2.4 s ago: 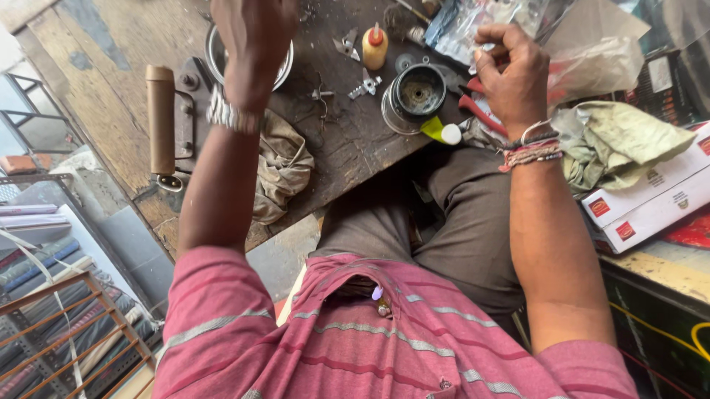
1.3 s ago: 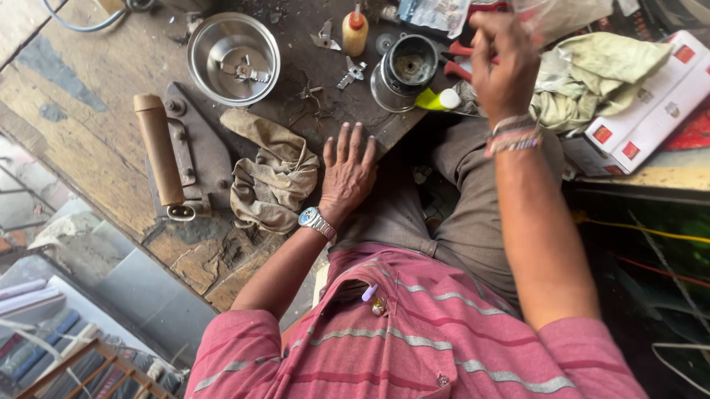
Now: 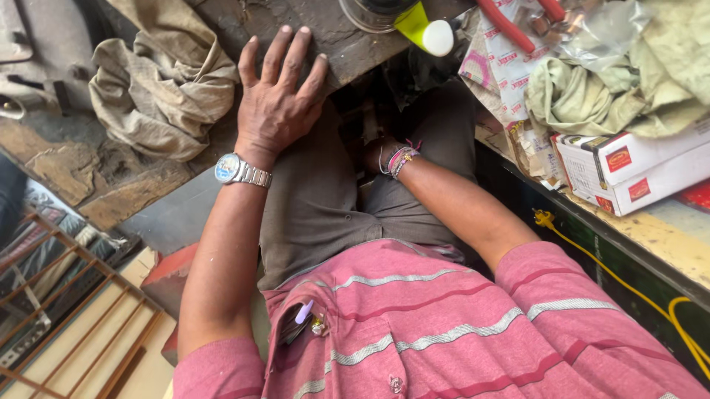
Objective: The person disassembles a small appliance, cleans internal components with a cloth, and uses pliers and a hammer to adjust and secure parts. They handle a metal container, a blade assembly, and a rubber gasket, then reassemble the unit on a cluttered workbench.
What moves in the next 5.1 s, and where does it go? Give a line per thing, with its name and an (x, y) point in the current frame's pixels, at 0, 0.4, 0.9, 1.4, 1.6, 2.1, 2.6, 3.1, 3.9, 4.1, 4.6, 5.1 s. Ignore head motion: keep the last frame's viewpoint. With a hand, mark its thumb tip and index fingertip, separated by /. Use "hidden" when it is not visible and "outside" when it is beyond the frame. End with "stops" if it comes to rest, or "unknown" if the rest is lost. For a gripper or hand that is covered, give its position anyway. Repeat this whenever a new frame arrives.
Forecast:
steel mixer jar with green handle: (383, 11) (383, 11) (383, 11) (383, 11) (383, 11) (383, 11) (383, 11) (383, 11) (383, 11) (383, 11) outside outside
flanged metal pipe stand: hidden hidden hidden hidden hidden hidden (406, 148) (234, 8) (253, 12) stops
left hand: (317, 94)/(319, 61) (317, 95)/(322, 57) (316, 98)/(326, 69) (314, 98)/(324, 73) (315, 97)/(324, 70) (320, 92)/(325, 57) (257, 45)/(217, 15) (226, 17)/outside (237, 6)/outside (244, 13)/outside (254, 15)/outside (246, 2)/outside
right hand: (363, 178)/(364, 164) (352, 101)/(355, 83) (367, 26)/(376, 18) (370, 30)/(374, 23) (372, 33)/(375, 27) (393, 70)/(388, 64) (446, 154)/(430, 119) outside (440, 165)/(436, 146) (458, 92)/(484, 52) outside unknown

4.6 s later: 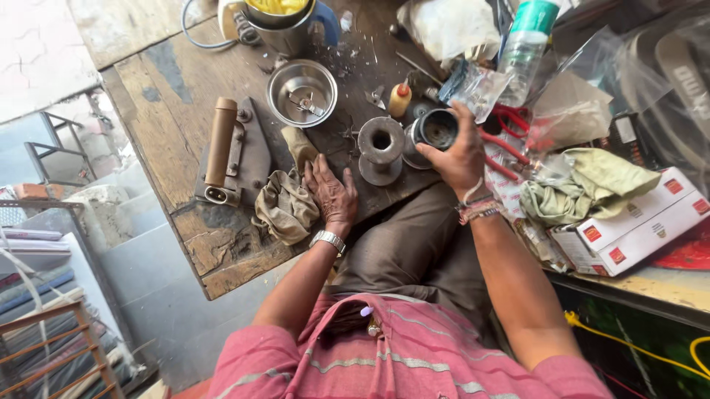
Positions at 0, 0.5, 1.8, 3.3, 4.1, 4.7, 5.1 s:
steel mixer jar with green handle: (433, 135) (402, 149) (382, 142) stops
small clear plastic parts packet: (475, 89) hidden (471, 96) (469, 59) hidden hidden hidden
left hand: (348, 170)/(320, 153) (345, 164)/(317, 148) (358, 188)/(320, 166) stops
right hand: (418, 145)/(458, 99) (386, 170)/(435, 80) (475, 101)/(500, 74) (432, 70)/(462, 61) unknown

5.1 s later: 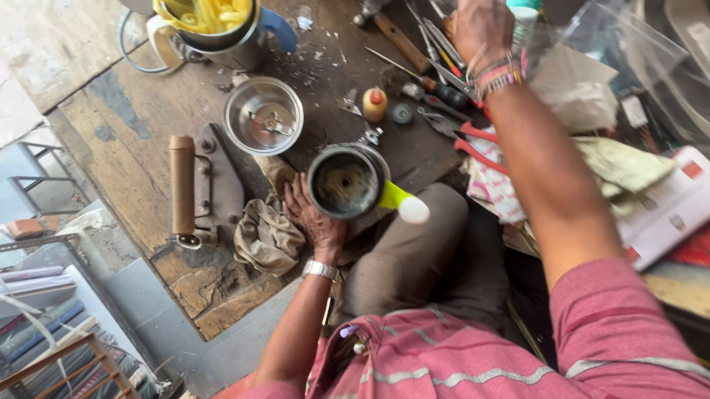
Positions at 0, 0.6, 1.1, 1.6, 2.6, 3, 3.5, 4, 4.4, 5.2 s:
ball-peen hammer with wooden handle: (393, 35) (393, 35) (381, 20) (386, 28) (466, 200) hidden (462, 93) (431, 145) (440, 151) (486, 138)
steel punch rod: hidden (369, 219) (316, 215) (316, 212) (318, 112) (334, 122) (344, 111) (355, 103) (361, 105) (353, 97)
left hand: (341, 196)/(304, 174) (377, 230)/(370, 212) (329, 217)/(329, 221) (326, 211)/(326, 214) (348, 129)/(349, 118) (363, 136)/(370, 125) (369, 130)/(374, 119) (379, 120)/(379, 105) (384, 117)/(383, 99) (383, 120)/(386, 103)

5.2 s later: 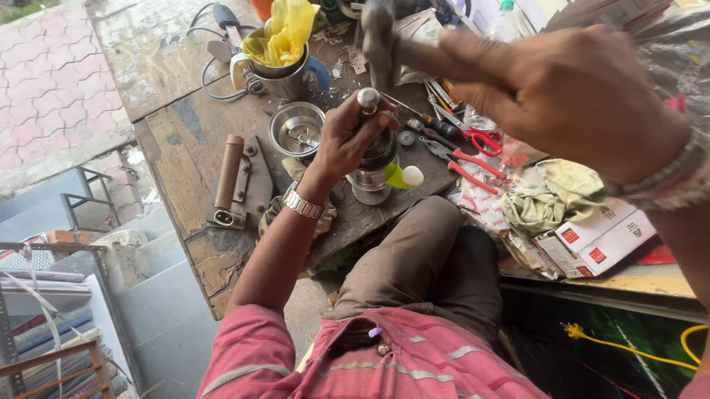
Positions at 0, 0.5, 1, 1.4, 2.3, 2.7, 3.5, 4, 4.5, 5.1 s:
steel mixer jar with green handle: (374, 162) (374, 162) (374, 162) (374, 162) (276, 167) (284, 173) (337, 125) (355, 109) (386, 122) (385, 129)
flanged metal pipe stand: (371, 194) (371, 194) (371, 194) (371, 194) (367, 175) (363, 199) (389, 161) (376, 177) (382, 179) (382, 179)
ball-peen hammer with wooden handle: (424, 60) (436, 24) (434, 171) (419, 167) (444, 171) stops
steel punch rod: (368, 102) (372, 109) (346, 108) (282, 131) (213, 201) (230, 198) (343, 180) (269, 104) (367, 132) (321, 208)
left hand: (388, 118)/(391, 109) (389, 122)/(391, 116) (365, 117)/(372, 110) (315, 123)/(306, 115) (277, 185)/(199, 146) (284, 187)/(215, 148) (305, 118)/(332, 113) (296, 93)/(288, 80) (401, 141)/(340, 71) (336, 205)/(330, 216)
right hand: (468, 99)/(453, 39) (480, 86)/(475, 28) (439, 174)/(443, 174) (421, 183)/(415, 152) (345, 195)/(349, 195) (348, 200)/(351, 206) (362, 180)/(370, 174) (369, 180)/(379, 159) (385, 206)/(393, 177) (575, 128)/(578, 119)

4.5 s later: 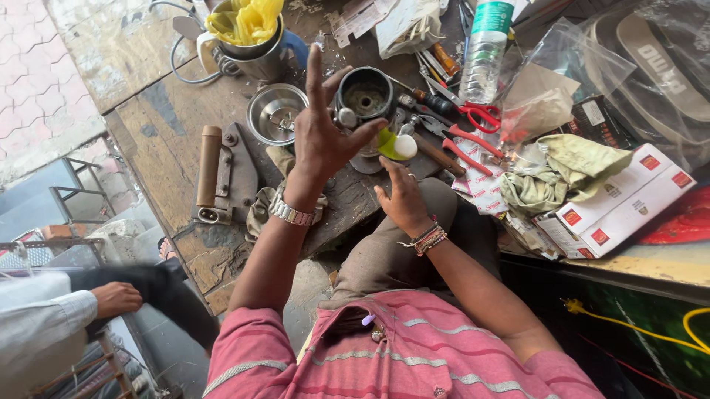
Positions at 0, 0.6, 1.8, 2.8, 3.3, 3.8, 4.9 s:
ball-peen hammer with wooden handle: (436, 153) (436, 153) (436, 153) (436, 153) (436, 153) (436, 153) (431, 137)
steel punch rod: (346, 117) (309, 194) (314, 190) (315, 182) (316, 183) (316, 182) (317, 80)
left hand: (384, 124)/(309, 51) (325, 189)/(319, 201) (330, 187)/(323, 198) (330, 181)/(326, 192) (331, 182)/(328, 187) (327, 183)/(325, 188) (335, 108)/(332, 77)
right hand: (376, 188)/(382, 158) (574, 97)/(577, 86) (519, 162)/(527, 161) (376, 93)/(365, 85) (379, 94)/(371, 94) (376, 75)/(371, 62) (431, 157)/(430, 139)

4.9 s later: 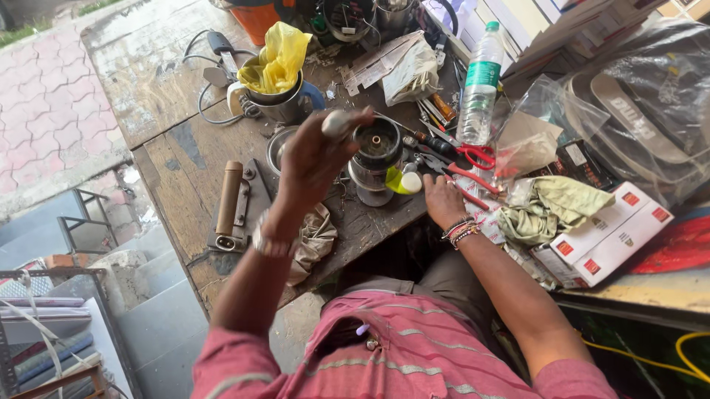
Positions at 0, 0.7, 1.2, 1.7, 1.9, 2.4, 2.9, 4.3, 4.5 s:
ball-peen hammer with wooden handle: (430, 175) (467, 107) (474, 60) (431, 72) (480, 22) (545, 23) (429, 78) (512, 7) (425, 69)
steel punch rod: (336, 125) (382, 99) (381, 99) (379, 107) (379, 97) (380, 96) (380, 107) (378, 99) (379, 99)
left hand: (351, 148)/(349, 123) (396, 118)/(395, 94) (394, 119)/(393, 104) stops
right hand: (431, 193)/(430, 177) (479, 139)/(486, 106) (505, 97)/(510, 51) (464, 101)/(442, 55) (491, 86)/(484, 24) (512, 74)/(515, 18) (473, 89)/(459, 30) (493, 84)/(485, 65) (474, 81)/(470, 67)

